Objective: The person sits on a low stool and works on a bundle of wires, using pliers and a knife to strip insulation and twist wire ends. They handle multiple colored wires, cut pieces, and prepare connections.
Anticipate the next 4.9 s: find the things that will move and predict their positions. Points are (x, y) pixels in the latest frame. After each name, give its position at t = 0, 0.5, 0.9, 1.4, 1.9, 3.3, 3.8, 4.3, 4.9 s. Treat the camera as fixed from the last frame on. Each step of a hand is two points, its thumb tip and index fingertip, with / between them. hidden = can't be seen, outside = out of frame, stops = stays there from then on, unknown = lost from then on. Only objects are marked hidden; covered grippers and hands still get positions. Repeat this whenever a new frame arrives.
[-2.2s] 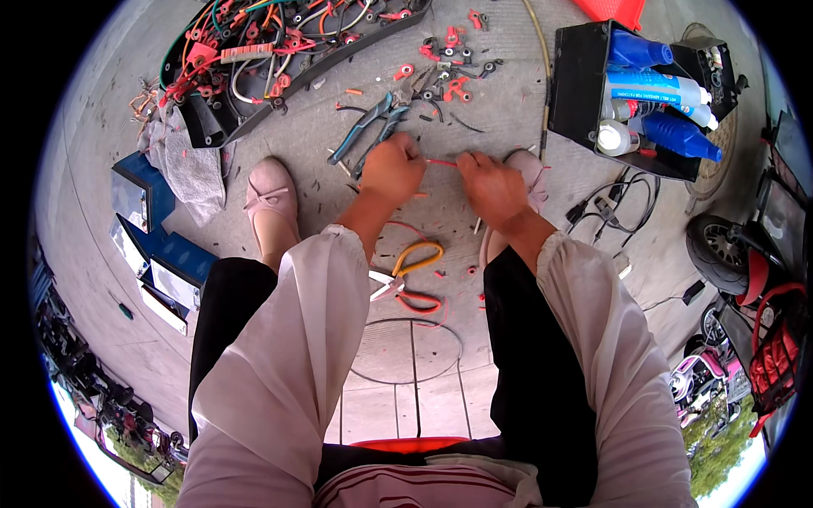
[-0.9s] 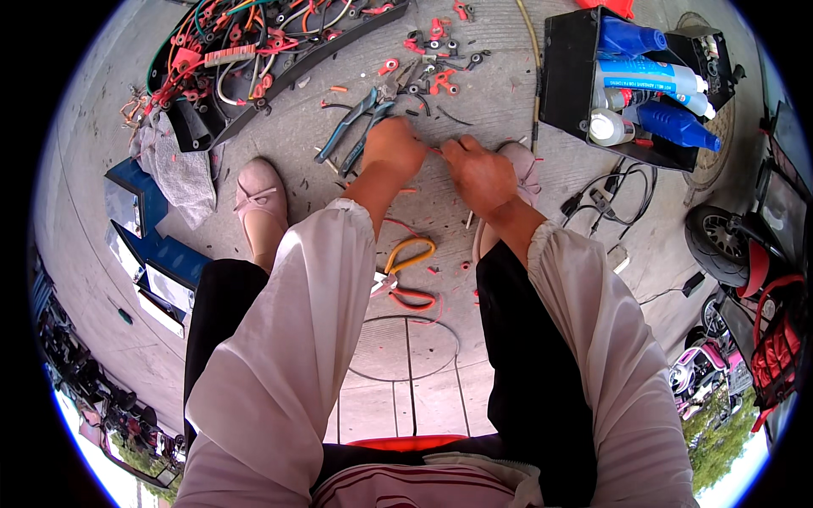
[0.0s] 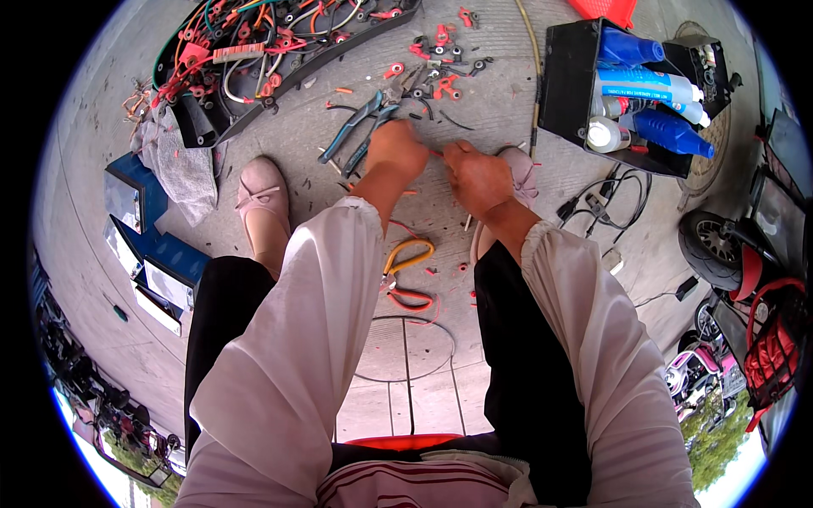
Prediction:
red insulated wire: (436, 152) (439, 155) (441, 156) (440, 157) (441, 155) (458, 166) (448, 165) (430, 166) (426, 165)
left hand: (421, 145)/(410, 141) (418, 146)/(412, 143) (416, 146)/(413, 140) (419, 146)/(411, 143) (418, 145)/(412, 143) (417, 161)/(419, 163) (402, 156)/(408, 152) (402, 166)/(400, 159) (407, 160)/(395, 150)
right hand: (455, 166)/(454, 160) (461, 172)/(458, 161) (465, 175)/(462, 164) (470, 176)/(468, 168) (474, 183)/(471, 169) (514, 149)/(515, 148) (503, 145)/(508, 146) (462, 178)/(456, 168) (459, 181)/(452, 168)

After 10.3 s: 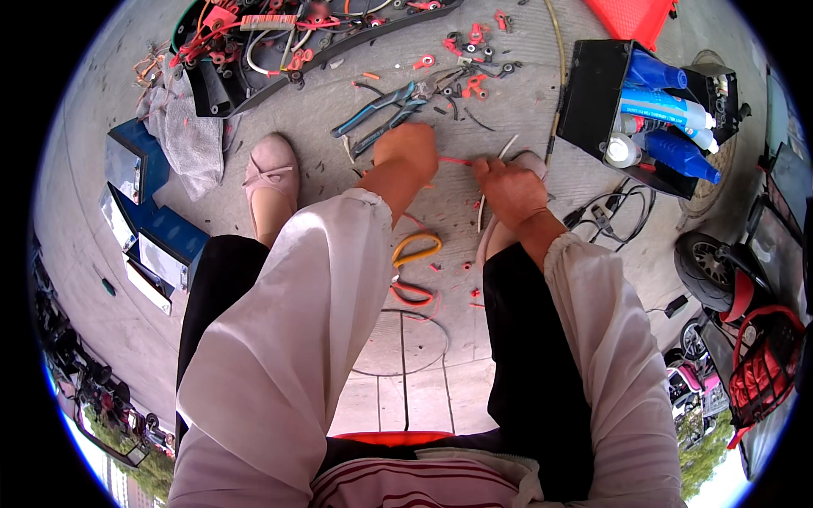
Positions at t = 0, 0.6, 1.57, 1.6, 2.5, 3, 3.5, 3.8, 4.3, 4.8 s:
red insulated wire: (451, 160) (470, 160) (464, 159) stops
left hand: (429, 162)/(419, 150) (450, 171)/(446, 164) (449, 156)/(440, 151) (449, 156)/(440, 151) (447, 158)/(441, 149) (443, 159)/(440, 148) (443, 159)/(441, 148) (443, 159)/(440, 148) (449, 156)/(438, 149) (449, 157)/(438, 150)

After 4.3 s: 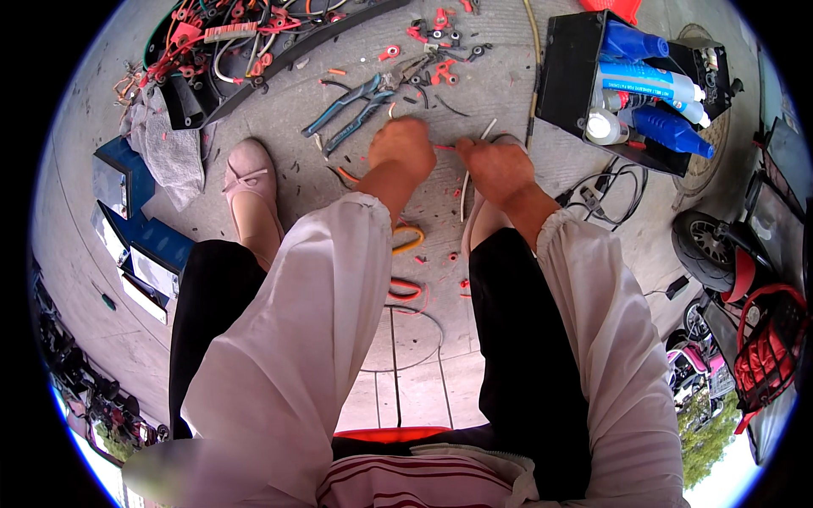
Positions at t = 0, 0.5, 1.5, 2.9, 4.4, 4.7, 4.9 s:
red insulated wire: (441, 147) (441, 147) (434, 172) (426, 165) (431, 168) (436, 126) (465, 141)
left hand: (427, 146)/(416, 140) (427, 147)/(416, 141) (404, 163)/(410, 158) (411, 161)/(394, 152) (407, 167)/(401, 163) (435, 173)/(441, 166) (456, 188)/(460, 179)
right hand: (478, 160)/(472, 153) (481, 161)/(477, 156) (502, 150)/(507, 143) (454, 180)/(452, 176) (465, 186)/(469, 182) (472, 143)/(475, 141) (481, 129)/(468, 131)

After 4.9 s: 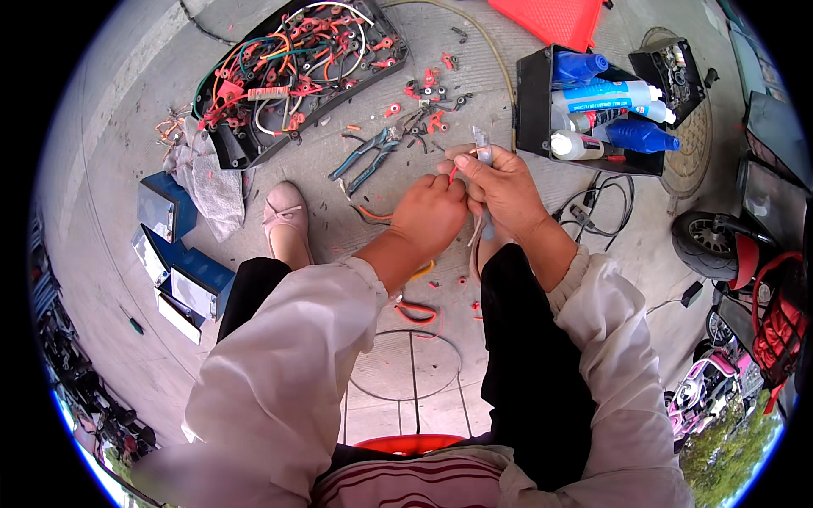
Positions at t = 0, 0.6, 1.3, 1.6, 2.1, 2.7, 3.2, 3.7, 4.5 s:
red insulated wire: (453, 173) outside (346, 492) (333, 492) outside outside outside outside (368, 500)
silver utility knife: (484, 165) (605, 477) (479, 503) outside (544, 504) outside outside outside hidden
left hand: (452, 213)/(455, 205) outside (303, 452)/(322, 463) (299, 461)/(311, 461) outside/(324, 482) outside outside outside (335, 486)/(337, 459)
right hand: (461, 160)/(454, 164) outside/(500, 482) (392, 506)/(400, 500) (393, 507)/outside outside outside outside outside outside

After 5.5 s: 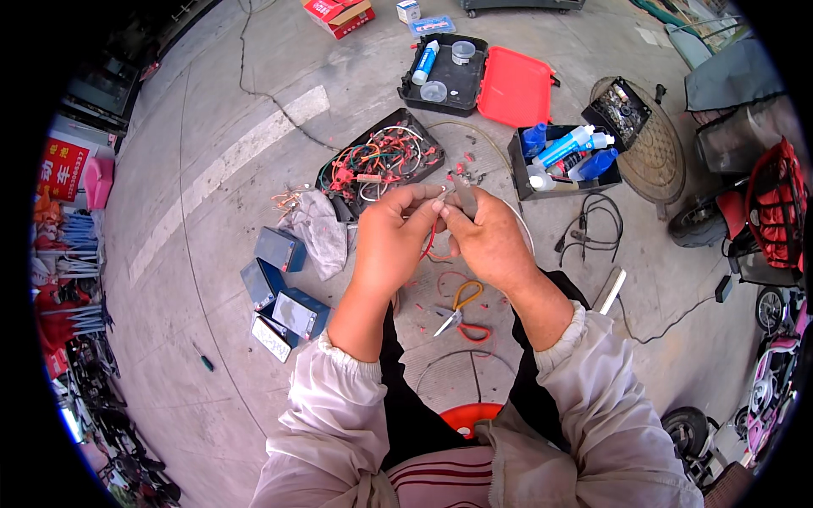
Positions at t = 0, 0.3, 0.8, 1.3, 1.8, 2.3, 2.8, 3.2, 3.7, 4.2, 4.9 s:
red insulated wire: (431, 237) (439, 201) (458, 177) (496, 182) (468, 216) (431, 314) (427, 323) (431, 273) (434, 280) (425, 368) (424, 388)
silver utility knife: (467, 206) (465, 203) (456, 201) (479, 201) (479, 245) (464, 309) (476, 311) (477, 298) (484, 304) (488, 387) (510, 398)
left hand: (437, 204)/(440, 199) (435, 207)/(439, 200) (433, 204)/(436, 198) (437, 196)/(442, 193) (447, 245)/(444, 277) (410, 299)/(411, 342) (398, 292)/(396, 338) (393, 280)/(408, 312) (414, 293)/(424, 325) (437, 401)/(448, 430) (459, 417)/(448, 441)
right hand: (445, 208)/(451, 212) (443, 203)/(453, 210) (447, 205)/(451, 206) (455, 216)/(456, 218) (458, 264)/(452, 267) (435, 316)/(439, 336) (448, 308)/(460, 325) (441, 295)/(427, 290) (457, 288)/(450, 289) (467, 391)/(465, 397) (499, 389)/(498, 396)

